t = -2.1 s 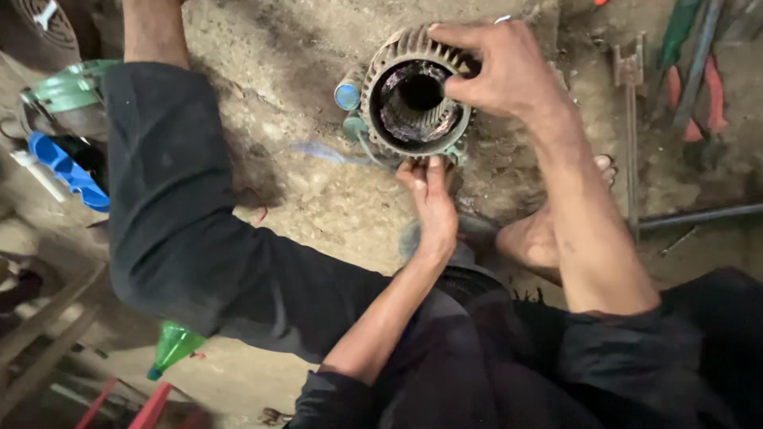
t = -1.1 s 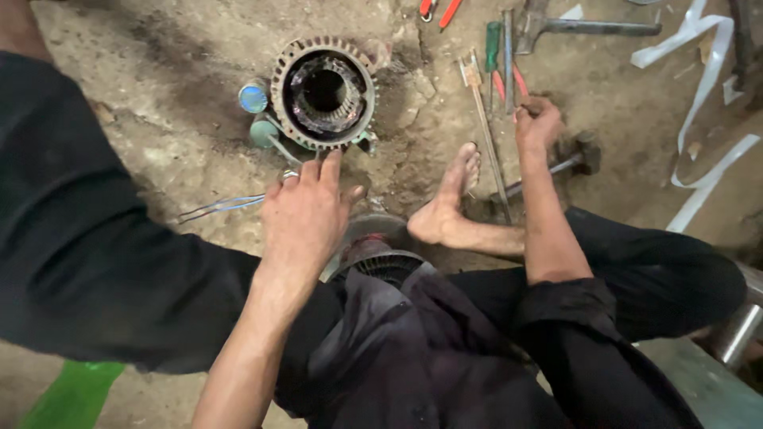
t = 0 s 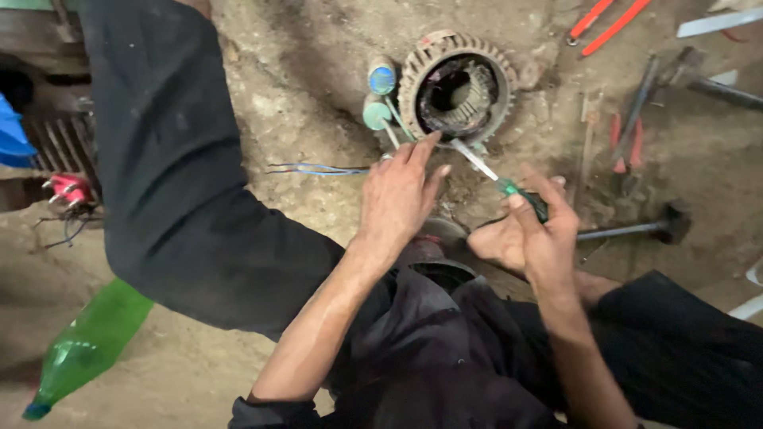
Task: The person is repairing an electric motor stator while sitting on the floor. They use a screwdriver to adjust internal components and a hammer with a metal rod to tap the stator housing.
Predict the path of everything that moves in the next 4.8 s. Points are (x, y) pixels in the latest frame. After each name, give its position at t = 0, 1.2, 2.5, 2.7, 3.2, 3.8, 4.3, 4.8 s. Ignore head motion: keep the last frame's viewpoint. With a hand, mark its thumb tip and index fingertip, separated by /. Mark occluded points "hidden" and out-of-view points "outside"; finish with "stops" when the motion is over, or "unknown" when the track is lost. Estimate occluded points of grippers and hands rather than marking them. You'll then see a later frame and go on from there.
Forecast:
finned motor stator housing: (457, 91) (428, 110) (422, 92) stops
green-handled screwdriver: (501, 184) (512, 144) (468, 178) (469, 179) (457, 175) stops
left hand: (445, 173)/(434, 132) (374, 107)/(375, 88) (387, 83)/(388, 60) (386, 81)/(388, 57) (386, 79)/(387, 56) (364, 75)/(388, 57) stops
right hand: (510, 201)/(520, 173) (509, 154)/(518, 132) (470, 191)/(478, 174) (472, 193)/(479, 178) (459, 187)/(462, 165) (464, 184)/(462, 155) (456, 184)/(457, 157) (457, 189)/(458, 162)

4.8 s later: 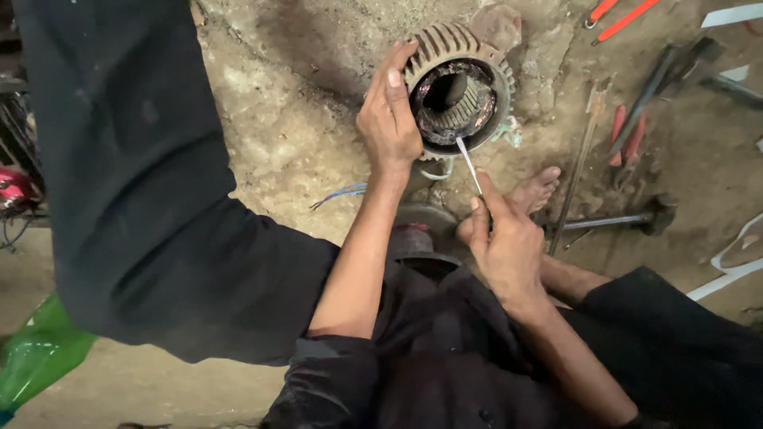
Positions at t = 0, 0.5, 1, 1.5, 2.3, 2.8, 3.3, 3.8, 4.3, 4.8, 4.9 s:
green-handled screwdriver: (480, 192) (484, 191) (484, 187) (496, 191) (493, 183) (477, 190) (473, 182) (499, 190) (489, 169) (499, 121) (502, 106)
right hand: (478, 206)/(481, 176) (479, 201)/(484, 172) (480, 201)/(485, 175) (497, 208)/(502, 193) (487, 202)/(496, 188) (467, 199)/(476, 183) (464, 198)/(474, 185) (494, 213)/(505, 199) (483, 192)/(496, 188) (479, 21)/(465, 81) (588, 48)/(550, 105)

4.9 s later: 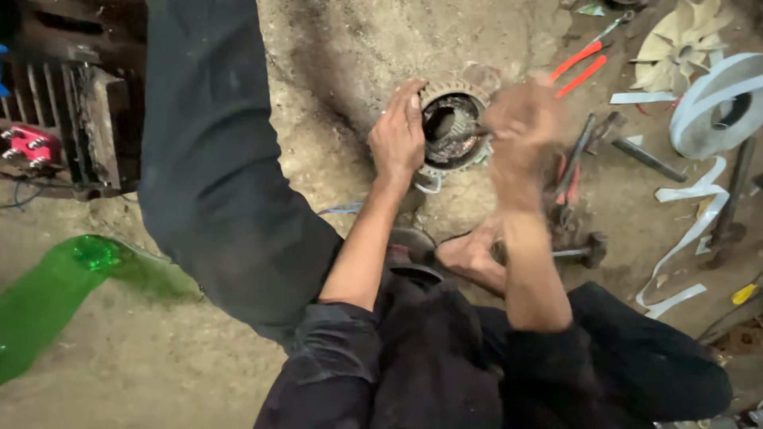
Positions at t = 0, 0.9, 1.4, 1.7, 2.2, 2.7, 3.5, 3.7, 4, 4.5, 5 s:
green-handled screwdriver: (491, 129) (525, 229) stops
orange-handled snips: (582, 66) (582, 66) (637, 90) (594, 234) (490, 199) (524, 282) stops
left hand: (413, 99)/(422, 84) (445, 111)/(428, 80) (501, 127)/(498, 101) (556, 203)/(552, 167) (480, 207)/(491, 214) (519, 274)/(510, 258) stops
right hand: (552, 83)/(529, 122) (567, 106)/(572, 108) (630, 115)/(627, 112) (598, 261)/(593, 267) (536, 228)/(524, 210) (462, 159)/(450, 150) (444, 149)/(445, 149) (444, 151)/(449, 152) (450, 145)/(457, 137) (441, 152)/(437, 132) (468, 151)/(449, 134)

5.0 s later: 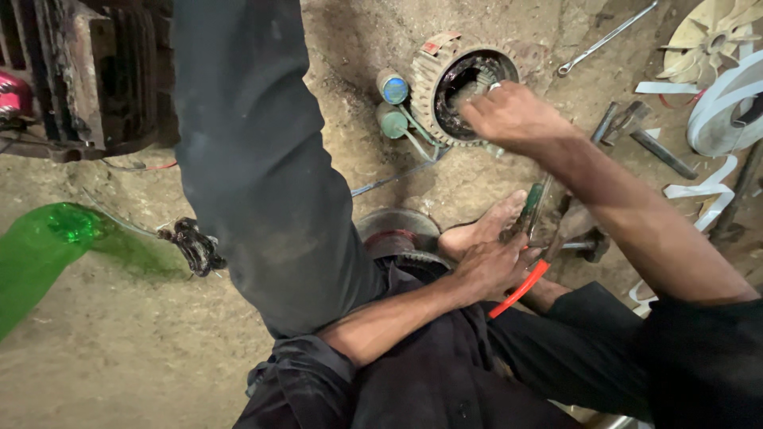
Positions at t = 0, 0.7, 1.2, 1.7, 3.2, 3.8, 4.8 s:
orange-handled snips: (542, 260) (543, 242) (512, 167) (507, 155) (493, 147) (470, 152) (463, 139)
left hand: (535, 255)/(524, 235) (533, 232)/(522, 211) (489, 180)/(490, 191) (505, 185)/(485, 185) (474, 159)/(484, 166) (457, 146)/(474, 151) (489, 177)/(497, 165)
right hand: (491, 122)/(472, 102) (546, 105)/(542, 75) (551, 194)/(549, 220) (551, 172)/(549, 198) (511, 175)/(487, 177) (475, 186)/(457, 201) (449, 200)/(431, 214)

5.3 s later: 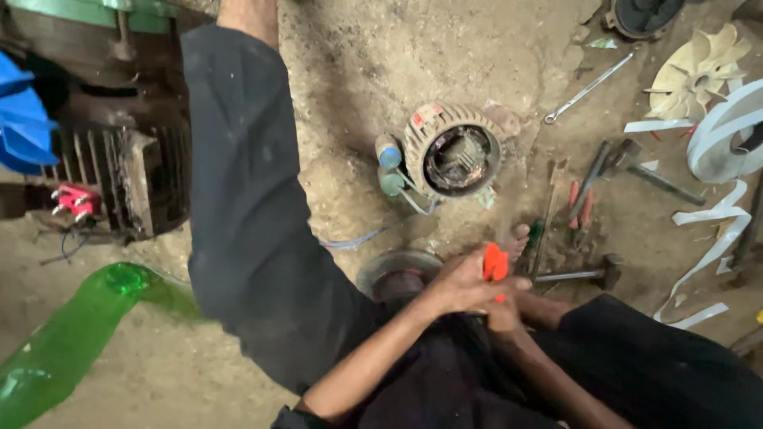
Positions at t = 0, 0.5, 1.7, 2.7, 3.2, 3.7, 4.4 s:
green-handled screwdriver: (532, 243) (532, 243) hidden hidden (536, 248) (581, 228) (476, 232)
orange-handled snips: (495, 260) (565, 173) (552, 164) stops
left hand: (511, 265)/(501, 239) (474, 195)/(471, 180) (419, 197)/(424, 183) (461, 221)/(468, 213) (467, 222)/(476, 215) (502, 231)/(507, 225) (473, 207)/(489, 202)
right hand: (478, 276)/(479, 275) (536, 203)/(583, 191) (569, 201)/(571, 195) (551, 224)/(555, 220) (544, 225)/(553, 219) (613, 278)/(634, 269) (483, 247)/(488, 228)

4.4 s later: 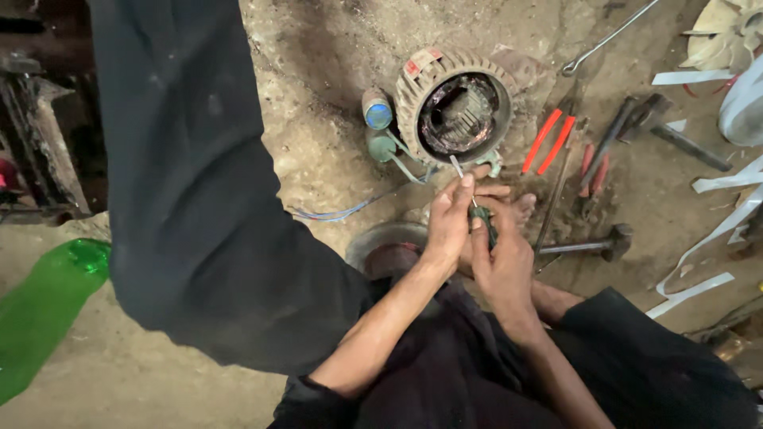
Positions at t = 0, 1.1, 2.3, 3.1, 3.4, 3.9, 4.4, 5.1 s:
green-handled screwdriver: (473, 203) (469, 202) (465, 192) (465, 203) (475, 198) (468, 205) (455, 204) (480, 208)
left hand: (470, 176)/(489, 169) (460, 168)/(486, 174) (409, 168)/(399, 160) (449, 59)/(452, 48) (449, 65)/(451, 53) (434, 61)/(454, 53) (429, 63)/(450, 53) (425, 69)/(443, 56)
right hand: (479, 223)/(486, 201) (466, 205)/(477, 182) (462, 211)/(477, 196) (461, 218)/(476, 206) (463, 212)/(478, 195) (465, 221)/(486, 208) (450, 218)/(465, 206) (470, 228)/(488, 207)

